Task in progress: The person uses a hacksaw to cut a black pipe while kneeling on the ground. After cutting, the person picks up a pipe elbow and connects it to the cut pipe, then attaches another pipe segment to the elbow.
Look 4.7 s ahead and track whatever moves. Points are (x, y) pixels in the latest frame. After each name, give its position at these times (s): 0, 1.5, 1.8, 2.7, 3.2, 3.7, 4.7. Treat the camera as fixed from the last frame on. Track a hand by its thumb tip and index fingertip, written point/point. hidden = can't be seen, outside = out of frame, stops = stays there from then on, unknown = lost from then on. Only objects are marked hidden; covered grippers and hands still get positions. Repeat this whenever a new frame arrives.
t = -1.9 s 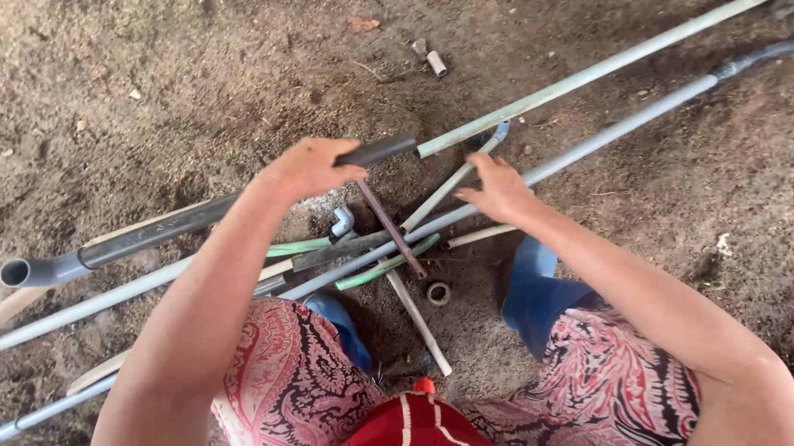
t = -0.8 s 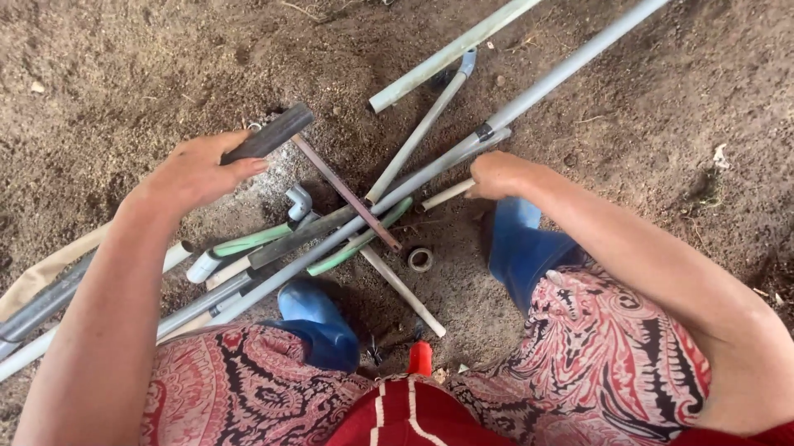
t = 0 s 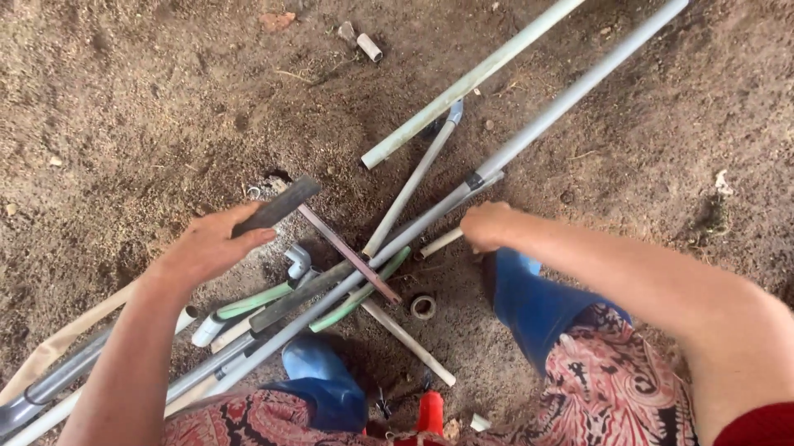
dark gray pipe with elbow end: (124, 322) (109, 334) (108, 333) (98, 343) (115, 322) (119, 321) (122, 323)
hacksaw blade: (347, 250) (347, 250) (343, 247) (487, 248) (548, 222) stops
short beige tube: (444, 242) (444, 242) (444, 242) (444, 242) (444, 242) (454, 233) (401, 291)
left hand: (273, 236)/(262, 209) (256, 235)/(249, 210) (262, 234)/(256, 208) (246, 240)/(246, 215) (263, 234)/(259, 210) stops
right hand: (480, 248)/(483, 236) (459, 280)/(462, 271) (354, 266)/(362, 257) (506, 243)/(500, 246) (526, 219)/(521, 212) (448, 242)/(441, 234) (403, 276)/(401, 276)

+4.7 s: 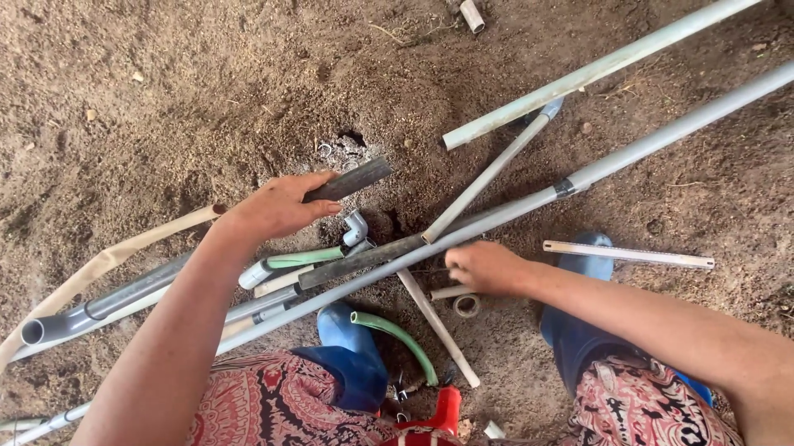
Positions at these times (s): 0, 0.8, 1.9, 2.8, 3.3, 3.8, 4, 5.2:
dark gray pipe with elbow end: (189, 261) (188, 269) (379, 183) (366, 198) (245, 246) (253, 228) (237, 230) (166, 230)
light gray pipe with blue elbow: (491, 172) (495, 171) (641, 83) (709, 40) (685, 61) (551, 126) (517, 116) (482, 204)
short beige tube: (457, 291) (484, 288) stops
left hand: (340, 208)/(334, 181) (349, 202)/(343, 175) (396, 222)/(386, 196) (389, 233)/(382, 202) (377, 219)/(372, 187) (362, 209)/(361, 184) (348, 205)/(346, 181) (289, 192)/(286, 184)
right hand: (456, 274)/(453, 272) (457, 197)/(436, 195) (444, 152)/(448, 153) (531, 90)/(538, 97) (473, 124)/(471, 132) (440, 147)/(443, 162) (475, 120)/(466, 140) (500, 193)/(500, 204)

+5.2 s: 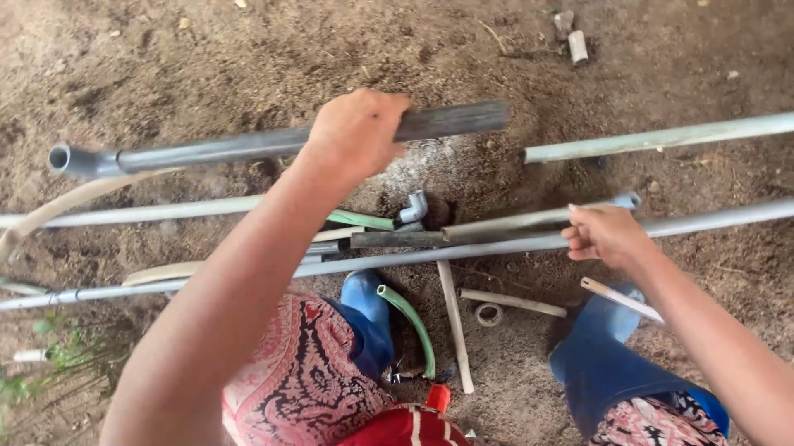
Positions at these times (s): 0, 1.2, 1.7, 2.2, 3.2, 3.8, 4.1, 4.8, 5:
dark gray pipe with elbow end: (279, 141) (370, 100) (373, 100) (381, 110) (303, 174) (314, 153) (308, 161) (315, 139) (310, 140)
light gray pipe with blue elbow: (543, 218) (523, 219) stops
gray pipe elbow fitting: (416, 207) (511, 170) hidden hidden (601, 141) (616, 136) (612, 141) (595, 148) (618, 150)
left hand: (396, 145)/(396, 136) (461, 75)/(480, 85) (451, 94)/(464, 78) (456, 110)/(466, 92) (440, 180)/(434, 145) (438, 167)/(439, 133) (438, 171)/(438, 136) (425, 148)/(438, 128) (422, 154)/(433, 133)
right hand: (569, 213)/(563, 223) (514, 194)/(516, 167) unknown

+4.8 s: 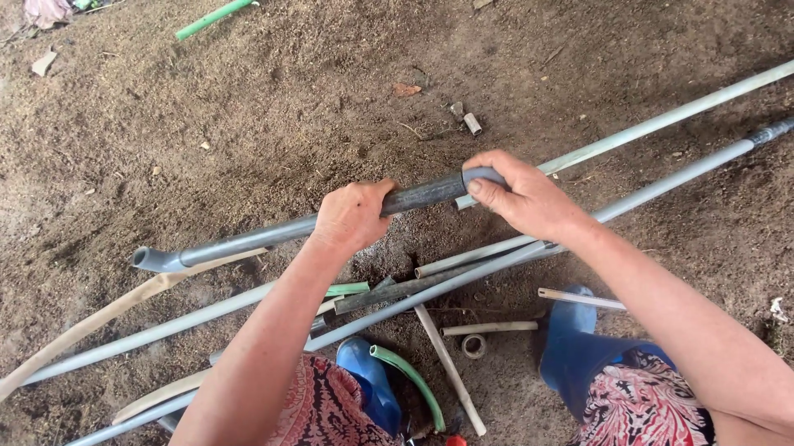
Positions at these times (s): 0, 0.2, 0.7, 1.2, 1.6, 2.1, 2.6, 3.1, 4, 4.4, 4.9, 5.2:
dark gray pipe with elbow end: (298, 228) (294, 230) (310, 243) (309, 239) (289, 229) (294, 225) (303, 224) (302, 227) (294, 233) (285, 243) (302, 233) (306, 237)
gray pipe elbow fitting: (484, 177) (498, 176) (487, 182) (494, 168) (413, 258) (400, 266) stops
short straight green hose piece: (347, 289) (347, 289) (347, 289) (347, 289) (347, 289) (347, 289) (347, 289) (370, 254) (417, 182) (497, 157) (503, 164) (487, 167)
left hand: (385, 215)/(390, 198) (384, 220)/(388, 203) (401, 226)/(401, 211) (393, 222)/(395, 211) (359, 211)/(368, 197) (356, 206)/(369, 196) (370, 211)/(376, 191) (372, 218)/(375, 199) (375, 228)/(369, 203) (376, 240)/(375, 211) (389, 231)/(389, 204) (414, 227)/(406, 192)
right hand: (473, 180)/(468, 170) (479, 167)/(481, 174) (495, 150)/(488, 131) (481, 158)/(483, 145) (402, 252)/(406, 245) (354, 283)/(351, 282) (392, 363)/(388, 356) (346, 290)/(346, 291) (426, 217)/(432, 192) (498, 154)/(510, 140) (494, 162)/(507, 154) (464, 175)/(473, 167)

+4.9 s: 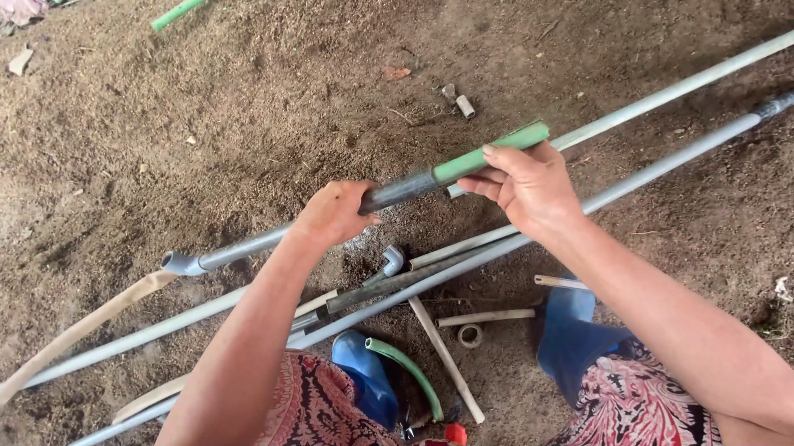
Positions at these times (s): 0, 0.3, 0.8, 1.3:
dark gray pipe with elbow end: (285, 233) (287, 238) (248, 261) (225, 268)
short straight green hose piece: (491, 154) (470, 157) (453, 164) (477, 159)
left hand: (377, 226)/(376, 197) (400, 223)/(392, 186) (409, 211)/(398, 198) (392, 219)/(383, 205)
right hand: (480, 153)/(494, 142) (448, 168)/(459, 158) (456, 159)/(474, 154) (499, 149)/(504, 145)

